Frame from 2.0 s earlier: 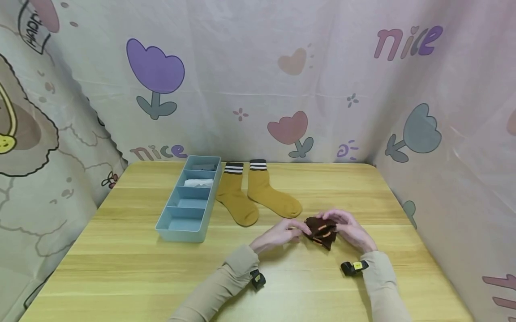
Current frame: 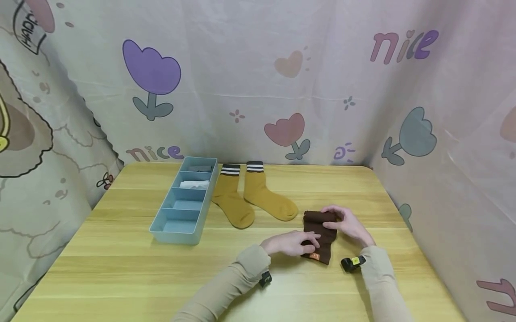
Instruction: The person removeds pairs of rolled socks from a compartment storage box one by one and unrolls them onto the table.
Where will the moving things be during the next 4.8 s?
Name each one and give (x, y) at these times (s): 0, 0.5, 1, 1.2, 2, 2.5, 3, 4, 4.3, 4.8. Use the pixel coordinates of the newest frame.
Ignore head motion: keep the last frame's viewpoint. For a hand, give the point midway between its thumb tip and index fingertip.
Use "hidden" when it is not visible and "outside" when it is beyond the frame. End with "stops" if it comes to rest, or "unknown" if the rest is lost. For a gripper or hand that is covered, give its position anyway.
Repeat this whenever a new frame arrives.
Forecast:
brown sock with orange trim: (322, 235) (321, 232) (321, 232) (321, 231) (320, 230) (320, 229) (320, 228) (319, 226) stops
right hand: (318, 219) (318, 213) (316, 214) (315, 213) (315, 204) (312, 207) (313, 200) (310, 194) (314, 191) (307, 191)

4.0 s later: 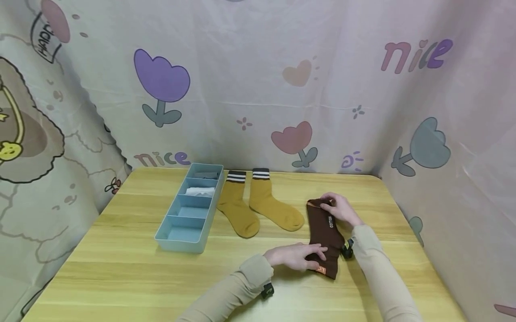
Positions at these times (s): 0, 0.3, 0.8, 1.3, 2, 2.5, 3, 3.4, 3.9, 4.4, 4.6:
brown sock with orange trim: (326, 236) (326, 234) (326, 234) (325, 235) (329, 238) (340, 236) (342, 222) (343, 218) (338, 213) (327, 212) (323, 211)
left hand: (319, 267) (319, 267) (319, 267) (319, 268) (319, 270) (324, 260) (325, 233) (328, 219) (322, 211) (310, 203) (305, 202)
right hand: (317, 203) (321, 200) (313, 199) (312, 206) (318, 209) (335, 209) (352, 211) (356, 212) (352, 217) (340, 224) (338, 224)

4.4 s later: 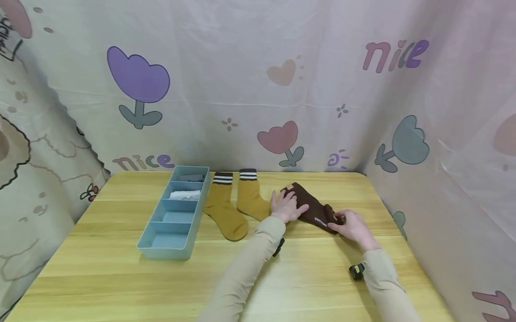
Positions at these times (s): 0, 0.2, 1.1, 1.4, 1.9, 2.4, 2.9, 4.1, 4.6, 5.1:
brown sock with orange trim: (315, 211) (311, 210) (306, 206) (304, 207) (301, 207) (300, 206) (301, 207) (322, 198) stops
left hand: (298, 203) (293, 201) (285, 197) (282, 196) (279, 198) (278, 193) (277, 191) (298, 184) (302, 198) (304, 200)
right hand: (328, 222) (326, 222) (323, 224) (322, 223) (318, 224) (320, 220) (322, 216) (343, 207) (329, 211) (318, 220)

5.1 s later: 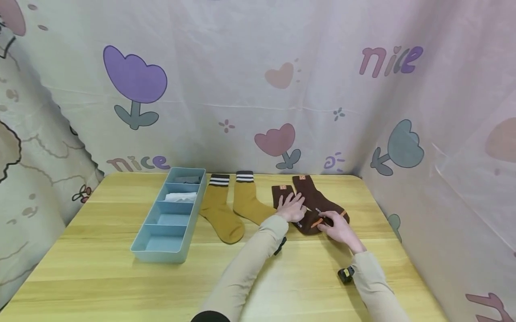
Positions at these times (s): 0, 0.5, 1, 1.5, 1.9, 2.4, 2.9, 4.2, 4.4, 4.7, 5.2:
right hand: (315, 222) (316, 224) (317, 223) (316, 219) (310, 217) (302, 216) (285, 218) (206, 212) (195, 207) (181, 199) (161, 194)

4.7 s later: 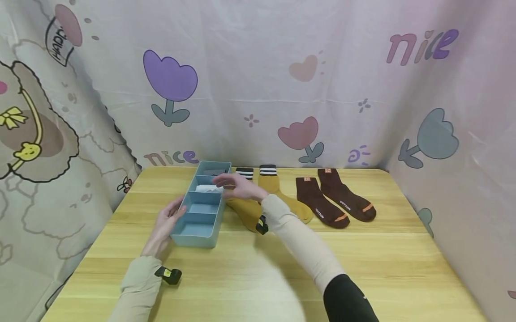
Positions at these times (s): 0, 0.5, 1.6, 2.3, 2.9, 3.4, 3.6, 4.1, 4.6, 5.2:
pair of white socks: (209, 189) (209, 189) (202, 188) (202, 184) (204, 185) (220, 209) (231, 220) (248, 242) (265, 253) (275, 258)
left hand: (177, 202) (176, 203) (176, 203) (176, 204) (176, 203) (176, 203) (176, 203) (175, 203) (210, 216) (255, 263)
right hand: (210, 190) (192, 185) (195, 190) (194, 181) (195, 181) (210, 205) (219, 215) (237, 239) (255, 253) (265, 256)

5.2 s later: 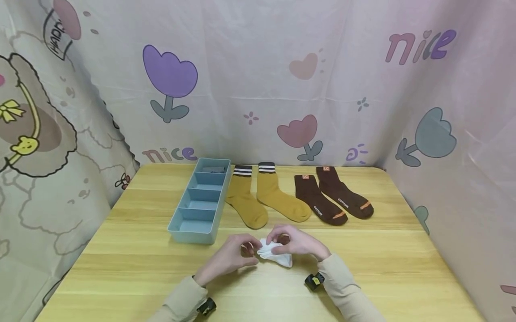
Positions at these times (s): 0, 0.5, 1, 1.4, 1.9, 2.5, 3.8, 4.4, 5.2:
pair of white socks: (275, 254) (278, 259) (277, 262) (278, 264) (279, 264) (279, 266) (276, 261) (278, 259) (278, 256)
left hand: (255, 259) (258, 262) (255, 268) (269, 275) (271, 277) (268, 284) (263, 285) stops
right hand: (265, 252) (267, 252) (271, 257) (272, 256) (271, 255) (269, 258) (268, 242) (269, 244) (275, 231)

